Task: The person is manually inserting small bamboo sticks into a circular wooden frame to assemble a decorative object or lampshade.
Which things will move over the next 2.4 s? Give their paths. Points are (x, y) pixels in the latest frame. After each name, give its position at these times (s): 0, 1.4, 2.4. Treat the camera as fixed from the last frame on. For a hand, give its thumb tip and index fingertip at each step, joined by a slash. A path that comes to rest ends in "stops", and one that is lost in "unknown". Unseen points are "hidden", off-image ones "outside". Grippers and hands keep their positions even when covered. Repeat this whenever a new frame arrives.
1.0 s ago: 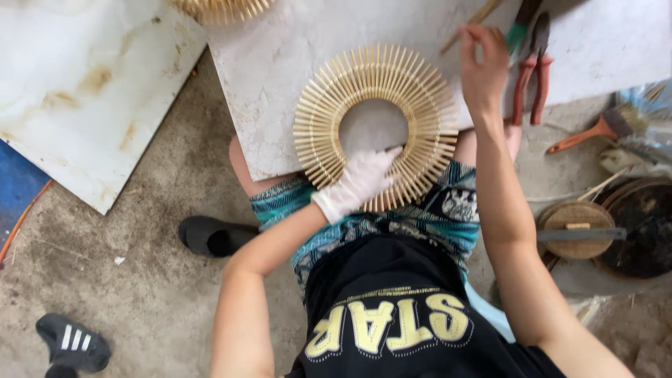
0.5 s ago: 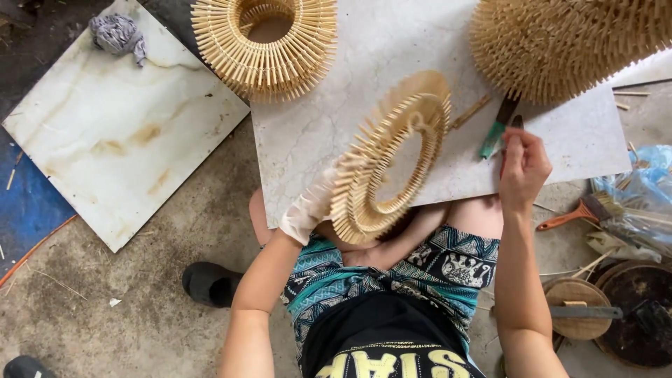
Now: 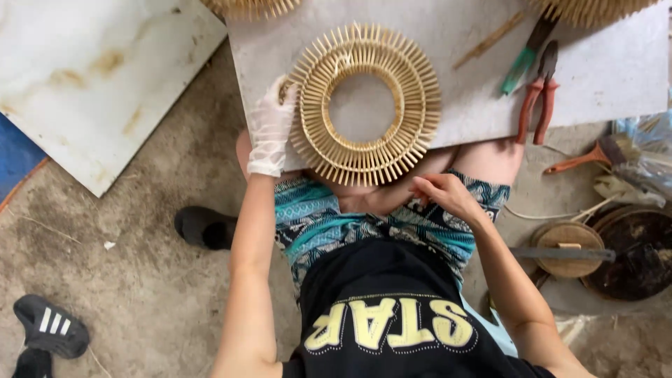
circular bamboo stick frame: (363, 105) (358, 71) (383, 61)
left hand: (297, 87)/(288, 77) (324, 139)/(321, 108) (276, 82)/(295, 76)
right hand: (420, 178)/(416, 187) (402, 145)/(388, 139) (475, 85)/(472, 71)

